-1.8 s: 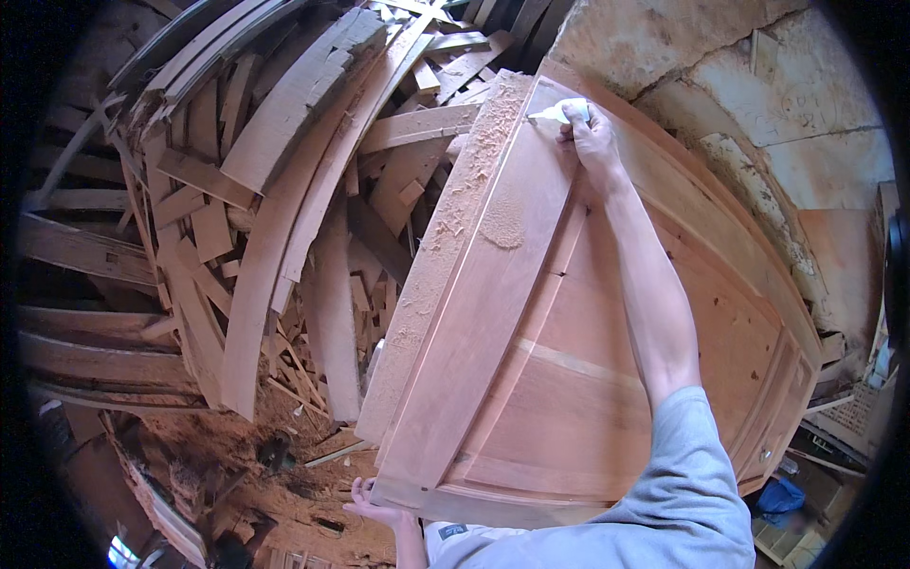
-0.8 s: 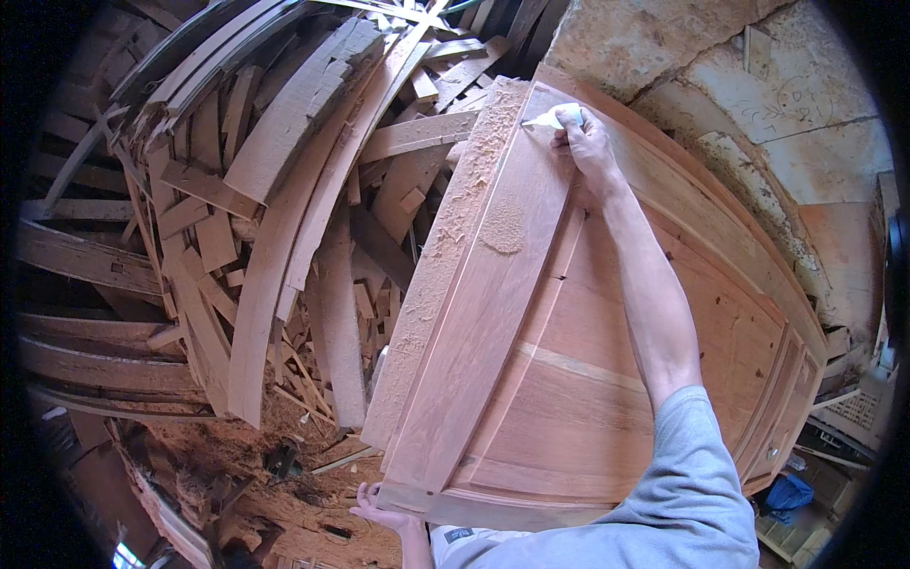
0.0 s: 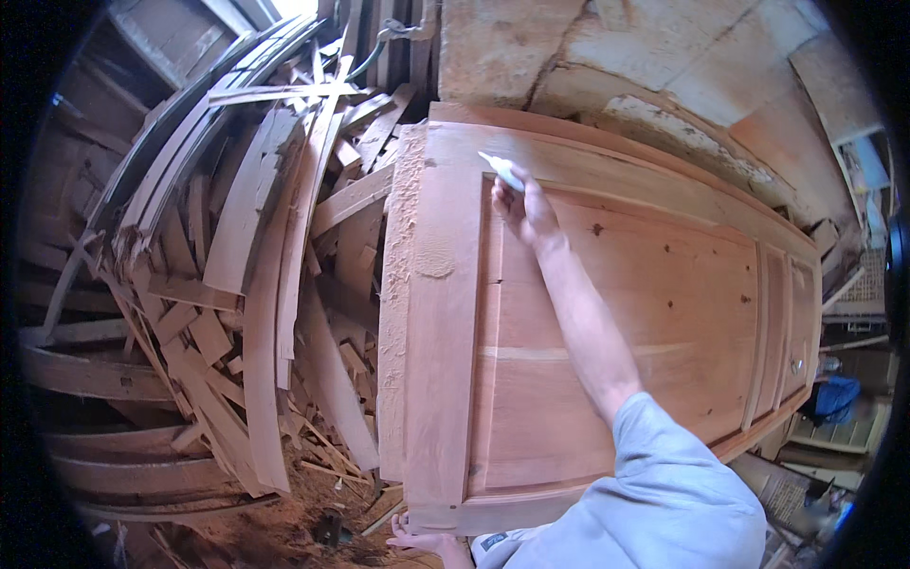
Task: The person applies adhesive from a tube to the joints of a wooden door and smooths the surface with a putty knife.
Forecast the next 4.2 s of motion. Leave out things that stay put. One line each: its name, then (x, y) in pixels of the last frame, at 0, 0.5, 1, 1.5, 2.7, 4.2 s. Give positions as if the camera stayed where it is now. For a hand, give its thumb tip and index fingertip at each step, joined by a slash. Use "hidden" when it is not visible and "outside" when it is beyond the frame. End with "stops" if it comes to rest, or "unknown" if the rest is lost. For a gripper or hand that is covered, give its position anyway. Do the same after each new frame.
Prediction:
small white glue bottle: (505, 171) (659, 375) (649, 455) (694, 459) (730, 469) (762, 443)
left hand: (385, 541)/(396, 517) (376, 524)/(389, 497) (366, 505)/(376, 483) (502, 518)/(506, 516) (526, 508)/(526, 487) (631, 476)/(630, 469)
right hand: (515, 166)/(504, 171) (669, 374)/(655, 373) (658, 452)/(648, 455) (701, 462)/(690, 458) (729, 475)/(727, 466) (764, 446)/(760, 442)

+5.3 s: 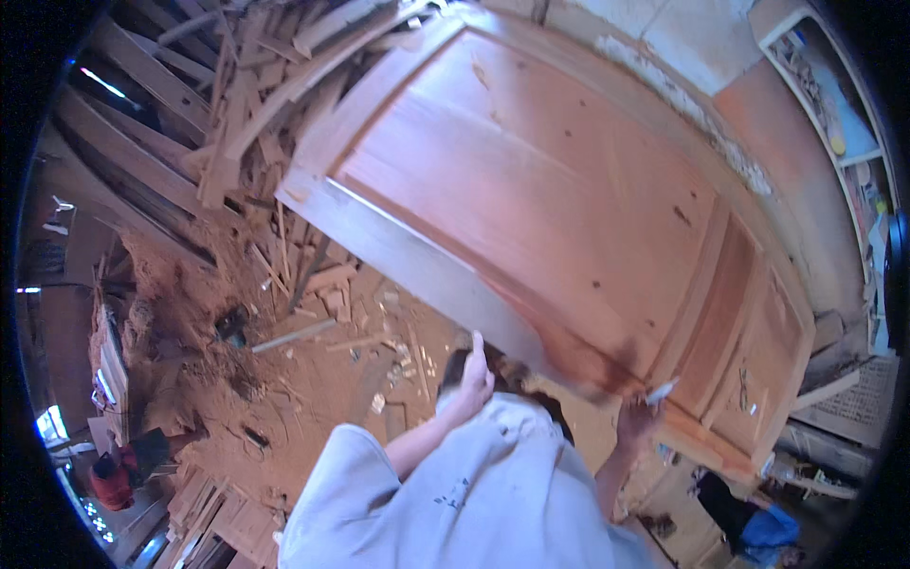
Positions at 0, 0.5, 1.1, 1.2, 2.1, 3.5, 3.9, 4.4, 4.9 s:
small white glue bottle: (660, 393) (688, 378) (717, 417) (720, 424) (694, 456) (708, 375) stops
left hand: (469, 337)/(486, 346) (473, 353)/(486, 353) (516, 363)/(512, 361) (530, 370)/(529, 369) (560, 364)/(573, 353) (528, 404)/(526, 394) (518, 356)/(506, 360) (523, 371)/(507, 378) (519, 368)/(511, 372)
right hand: (661, 399)/(654, 387) (693, 387)/(687, 378) (725, 425)/(721, 416) (726, 432)/(724, 422) (701, 458)/(703, 452) (723, 382)/(728, 376) (637, 230)/(639, 213) (600, 134)/(594, 123) (616, 214)/(613, 189)

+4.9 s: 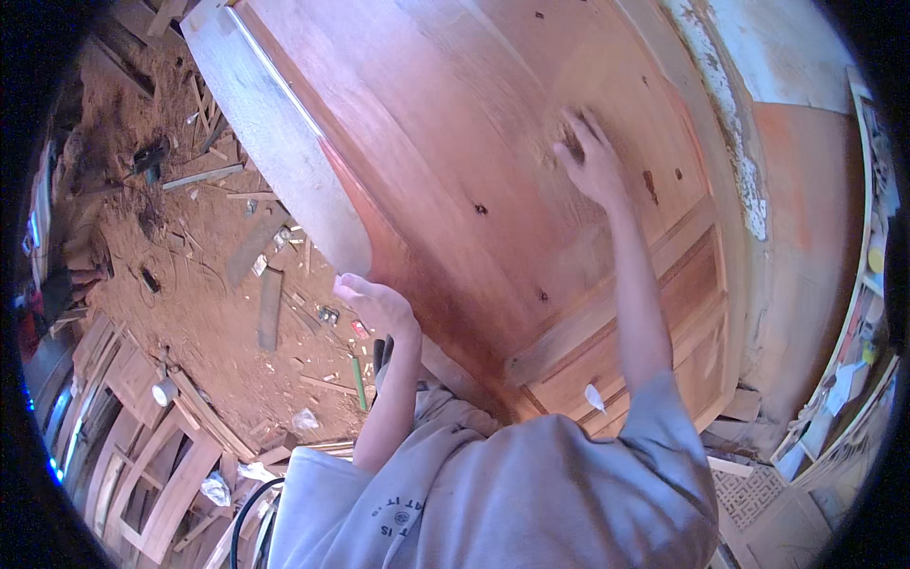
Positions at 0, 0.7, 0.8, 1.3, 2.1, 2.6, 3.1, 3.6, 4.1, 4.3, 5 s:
metal putty knife: (632, 410) (632, 410) (632, 410) (632, 410) (632, 410) (632, 410) (632, 410) (632, 410) (600, 443) (573, 395) (556, 382)
left hand: (343, 278)/(346, 278) (345, 264)/(346, 267) (347, 259)/(346, 264) (326, 297)/(349, 276) (423, 367)/(433, 340) (428, 366)/(434, 337) (437, 383)/(434, 349) (443, 408)/(427, 393) (590, 476)/(611, 467) (579, 448)/(583, 437) (572, 431)/(575, 423)
right hand: (564, 139)/(577, 108) (564, 138)/(559, 135) (574, 170)/(568, 176) (530, 443)/(526, 436) (562, 431)/(569, 421) (556, 445)/(570, 437) (563, 434)/(578, 429) (624, 439)/(633, 431) (604, 479)/(618, 475) (601, 472)/(616, 460) (613, 458)/(614, 454)

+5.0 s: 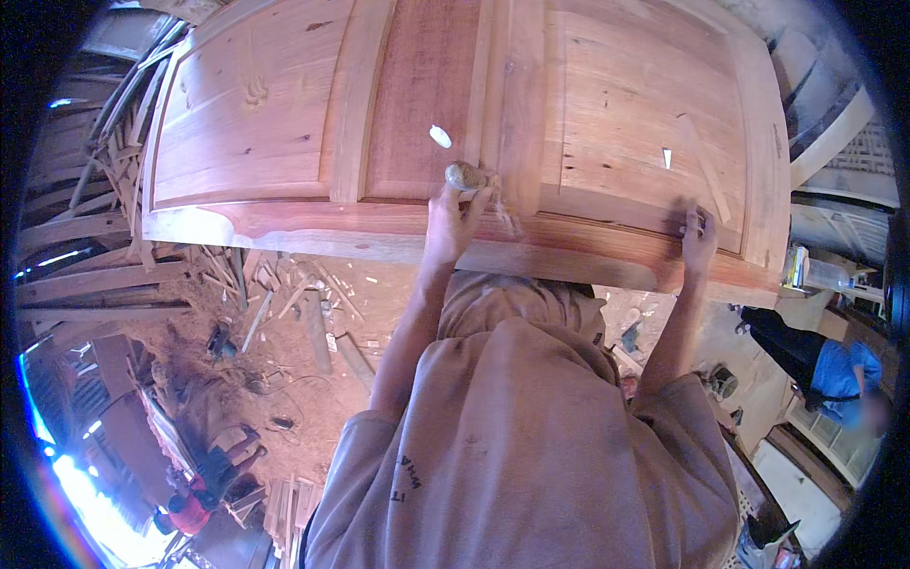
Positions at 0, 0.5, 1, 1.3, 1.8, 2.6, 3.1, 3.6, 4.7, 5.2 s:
metal putty knife: (464, 179) (476, 186) (479, 198) (490, 196) (490, 202) (484, 188) (485, 188) (485, 187) (484, 184) (479, 180)
thin flat wooden strip: (704, 166) (704, 166) (700, 160) (701, 155) (527, 230) (548, 212) (521, 235) (508, 258) (511, 272) (515, 250)
left hand: (485, 194)/(478, 183) (495, 196)/(490, 184) (499, 205)/(493, 188) stops
right hand: (693, 210)/(696, 207) (701, 203)/(708, 200) (692, 159)/(698, 146) (698, 155)/(705, 142) (520, 230)/(535, 186) (543, 214)/(546, 177) (521, 229)/(525, 195) (503, 248)/(514, 212) (502, 267)/(514, 232) (505, 236)/(521, 203)

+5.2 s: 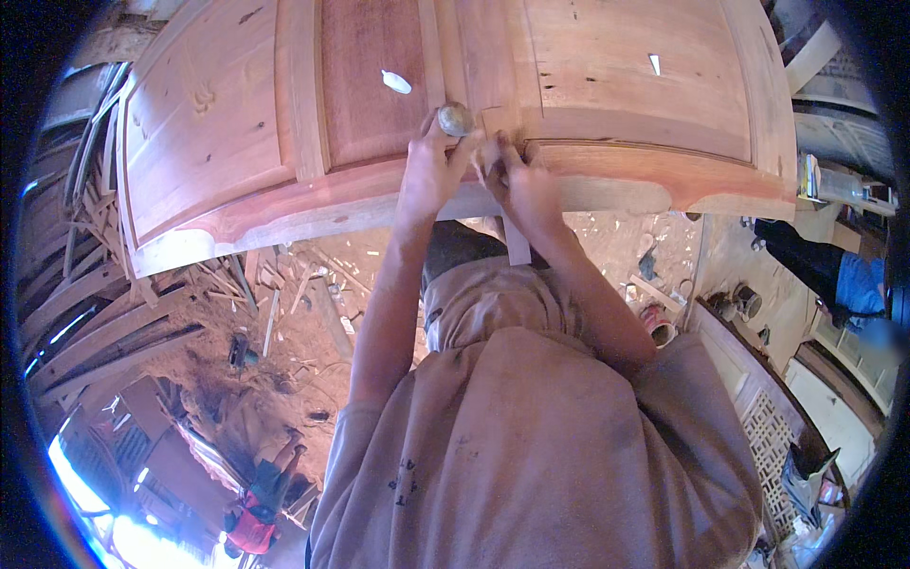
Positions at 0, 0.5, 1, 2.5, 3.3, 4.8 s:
metal putty knife: (454, 121) (460, 121) (458, 118) (545, 189) (505, 94) (568, 55)
thin flat wooden strip: (508, 188) (534, 208) (583, 180) (633, 151) stops
left hand: (477, 138)/(465, 123) (481, 137)/(467, 118) (481, 138)/(467, 119) (519, 185)/(519, 149) (395, 268)/(397, 271) (407, 276)/(411, 278)
right hand: (494, 175)/(504, 136) (533, 193)/(542, 159) (596, 147)/(607, 132) (510, 178)/(497, 128) (491, 111)/(495, 110) (551, 50)/(539, 55)

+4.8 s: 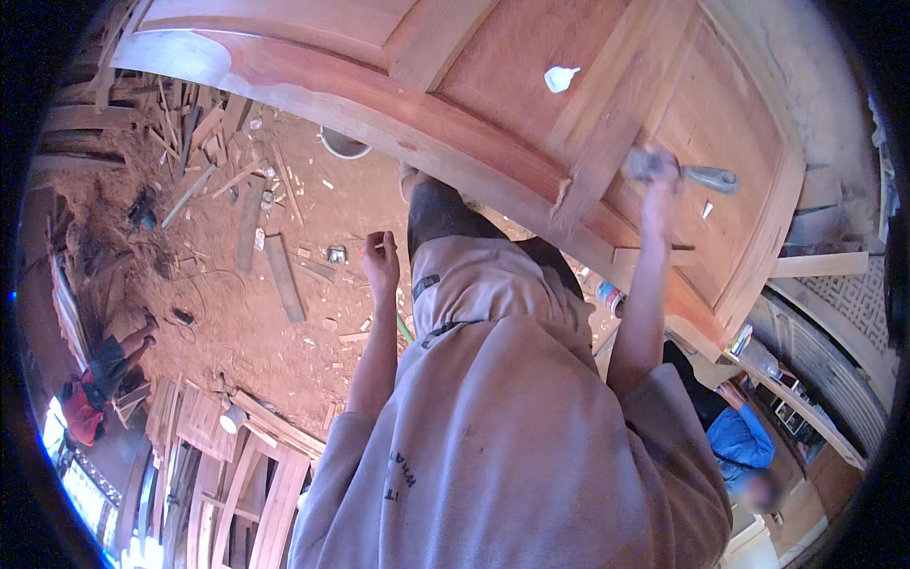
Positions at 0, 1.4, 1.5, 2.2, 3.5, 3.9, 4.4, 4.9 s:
small white glue bottle: (560, 78) (516, 213) (518, 220) (556, 241) (611, 173) stops
left hand: (388, 232)/(387, 237) (491, 227)/(487, 195) (496, 234)/(495, 202) (551, 251)/(543, 232) (396, 274)/(396, 273) (397, 267)/(398, 268) stops
right hand: (667, 154)/(651, 147) (507, 221)/(503, 203) (506, 230)/(505, 211) (586, 260)/(596, 230) (613, 166)/(607, 174) stops

